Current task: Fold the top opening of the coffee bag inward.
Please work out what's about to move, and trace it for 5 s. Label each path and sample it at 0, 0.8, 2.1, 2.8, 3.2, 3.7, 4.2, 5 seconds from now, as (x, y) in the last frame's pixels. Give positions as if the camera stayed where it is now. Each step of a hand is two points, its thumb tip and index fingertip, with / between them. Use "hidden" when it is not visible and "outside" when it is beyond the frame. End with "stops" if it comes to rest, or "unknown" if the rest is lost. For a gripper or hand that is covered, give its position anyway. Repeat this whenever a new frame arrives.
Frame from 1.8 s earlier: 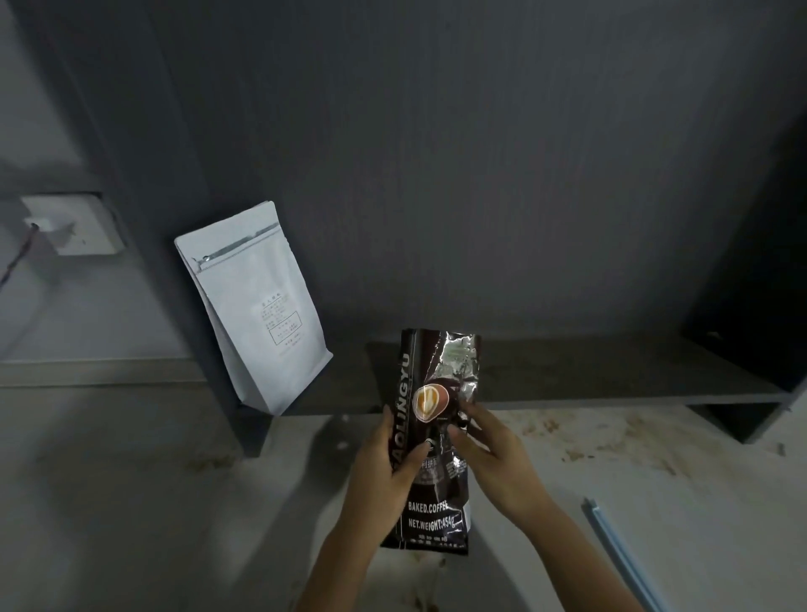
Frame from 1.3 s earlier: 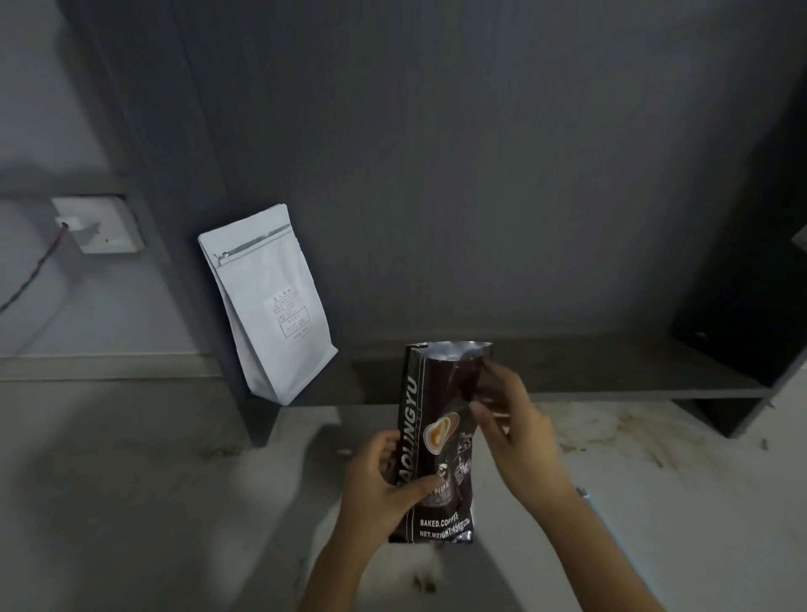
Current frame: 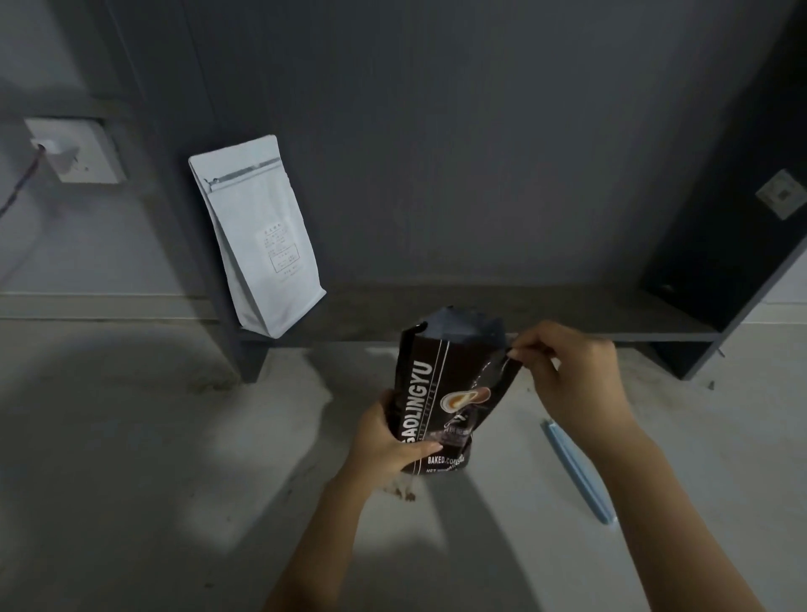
dark brown coffee bag: (450, 391) (448, 393) (444, 395) (436, 417) (434, 421) (440, 422) (437, 421) (441, 439)
left hand: (438, 452)/(418, 405) (435, 463)/(412, 406) (436, 443)/(420, 402) (439, 435)/(424, 401) (434, 427)/(429, 405) (438, 424)/(433, 402) (435, 420)/(428, 403) (431, 391)/(435, 385)
right hand: (519, 347)/(514, 351) (447, 449)/(468, 392) (445, 447)/(458, 400) (441, 452)/(443, 411) (448, 449)/(449, 410) (462, 438)/(476, 422) (465, 430)/(462, 412) (469, 403)/(471, 415)

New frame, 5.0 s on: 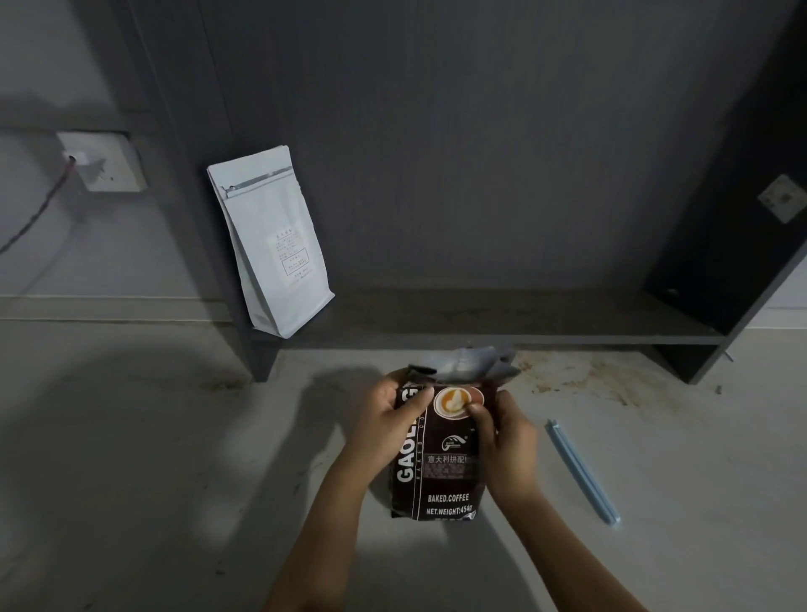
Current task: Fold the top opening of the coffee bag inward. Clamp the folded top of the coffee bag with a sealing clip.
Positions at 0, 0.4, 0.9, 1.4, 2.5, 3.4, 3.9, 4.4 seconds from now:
dark brown coffee bag: (444, 435) (444, 439) (443, 456) (441, 461) (440, 481) (441, 472) (440, 471) (445, 477)
light blue sealing clip: (584, 473) (584, 473) (584, 473) (584, 473) (584, 473) (584, 473) (586, 465) (535, 386)
left hand: (434, 389)/(438, 382) (417, 390)/(428, 378) (426, 410)/(415, 393) (425, 395)/(419, 401) (401, 401)/(403, 426) (456, 443)/(427, 404) (413, 421)/(413, 410) (414, 433)/(435, 421)
right hand: (471, 401)/(473, 413) (488, 383)/(478, 385) (483, 405)/(477, 371) (470, 404)/(472, 412) (426, 395)/(461, 420) (478, 394)/(481, 419) (589, 478)/(599, 458) (537, 407)/(540, 401)

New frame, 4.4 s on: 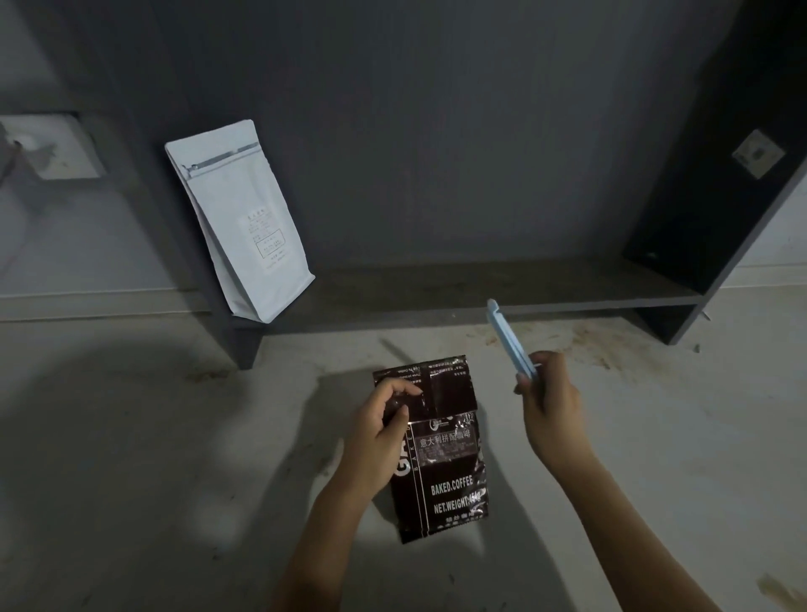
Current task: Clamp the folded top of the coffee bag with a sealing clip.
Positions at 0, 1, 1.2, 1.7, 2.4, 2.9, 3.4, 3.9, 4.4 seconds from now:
light blue sealing clip: (518, 353) (445, 415) (447, 401) (464, 359) (462, 395) (441, 403) (434, 399) (430, 397) (412, 398)
left hand: (401, 407)/(421, 394) (380, 379)/(414, 411) (378, 383)/(409, 411) (415, 396)/(410, 405) (439, 423)/(377, 349) (439, 422)/(389, 357) (440, 426)/(414, 378) (407, 399)/(405, 391) (394, 393)/(398, 392)
right hand: (522, 373)/(524, 368) (468, 414)/(473, 421) (465, 393)/(479, 407) (503, 365)/(499, 364) (493, 390)/(492, 392) (481, 405)/(481, 393) (469, 400)/(482, 401) (469, 398)/(477, 387) (415, 387)/(424, 376)

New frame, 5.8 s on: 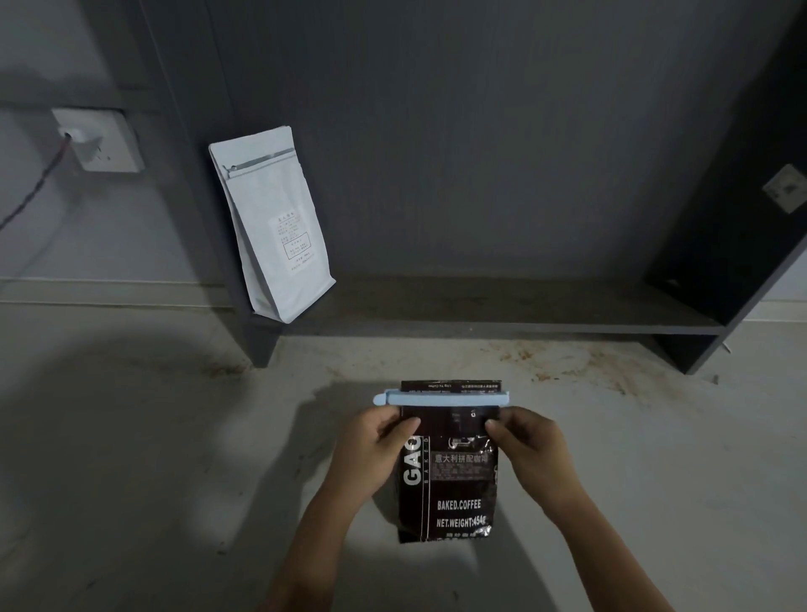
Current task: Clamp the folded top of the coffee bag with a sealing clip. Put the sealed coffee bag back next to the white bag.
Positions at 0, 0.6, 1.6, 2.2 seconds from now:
dark brown coffee bag: (449, 462) (431, 444) (393, 282) (327, 241)
light blue sealing clip: (443, 399) (426, 405) (393, 250) (310, 204)
left hand: (421, 417)/(423, 423) (391, 413)/(392, 410) (384, 321)/(359, 272) (339, 279)/(315, 259)
right hand: (486, 423)/(497, 443) (470, 418)/(464, 407) (399, 319)/(412, 289) (351, 297)/(350, 258)

